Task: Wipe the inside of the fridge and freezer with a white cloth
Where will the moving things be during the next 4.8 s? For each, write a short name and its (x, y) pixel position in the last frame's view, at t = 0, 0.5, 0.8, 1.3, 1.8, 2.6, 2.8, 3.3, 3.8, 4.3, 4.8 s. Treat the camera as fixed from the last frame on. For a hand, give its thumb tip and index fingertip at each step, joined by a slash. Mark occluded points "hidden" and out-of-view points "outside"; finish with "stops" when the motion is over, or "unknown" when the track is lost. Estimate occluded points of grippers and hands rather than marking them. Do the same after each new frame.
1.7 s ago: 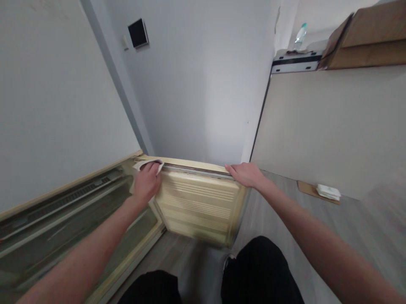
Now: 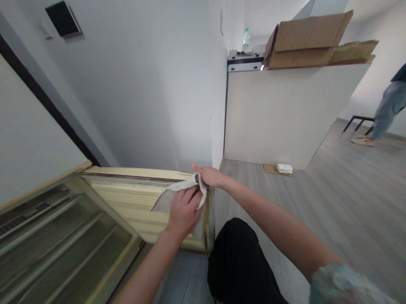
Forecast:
white cloth: (181, 193) (195, 201) (155, 201) (170, 205) (138, 198) (157, 212) (110, 200) (192, 219) (188, 219) (121, 206) (117, 205)
left hand: (197, 198)/(203, 189) (204, 209)/(209, 208) (153, 195)/(157, 188) (154, 196)/(158, 190) (144, 202)/(148, 195) (159, 212)/(163, 210) (116, 196)/(120, 193) (191, 220)/(194, 212) (198, 218)/(195, 208) (127, 200)/(133, 198) (108, 196)/(114, 193)
right hand: (190, 165)/(195, 182) (189, 168)/(196, 182) (188, 169)/(196, 184) (188, 170)/(196, 183) (186, 176)/(194, 190) stops

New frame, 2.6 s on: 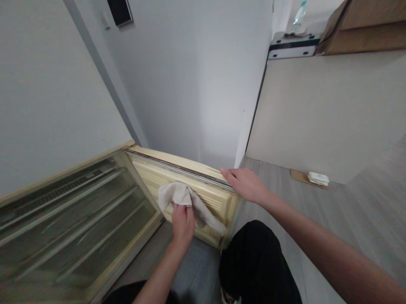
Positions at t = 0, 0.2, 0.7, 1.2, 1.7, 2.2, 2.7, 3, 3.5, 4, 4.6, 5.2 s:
white cloth: (186, 198) (147, 178) (219, 213) (216, 213) (156, 185) (152, 184) (186, 200) (154, 190) (156, 196) (159, 197) (184, 207) (201, 211)
freezer door with ribbed cream lining: (187, 196) (188, 195) (186, 192) (187, 193) (189, 196) (186, 196) (184, 195) (185, 193) (182, 191) (181, 189) (181, 188) (180, 185)
left hand: (189, 199)/(192, 197) (153, 176)/(155, 174) (218, 214)/(221, 206) (227, 214)/(223, 203) (162, 182)/(166, 180) (146, 174)/(150, 172) (185, 196)/(189, 193) (159, 185)/(163, 184) (155, 188)/(158, 188) (155, 189)/(159, 190) (177, 197)/(180, 195) (191, 203)/(194, 200)

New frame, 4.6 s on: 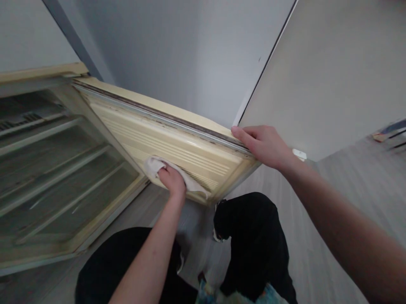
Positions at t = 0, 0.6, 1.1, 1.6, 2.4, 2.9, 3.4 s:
white cloth: (173, 173) (193, 179) (198, 180) (185, 179) (145, 173) (148, 173) (163, 178)
left hand: (165, 162)/(168, 160) (182, 169)/(185, 167) (194, 171)/(199, 173) (190, 177)/(195, 178) (145, 167)/(152, 169) (151, 168)/(155, 169) (162, 174)/(167, 173)

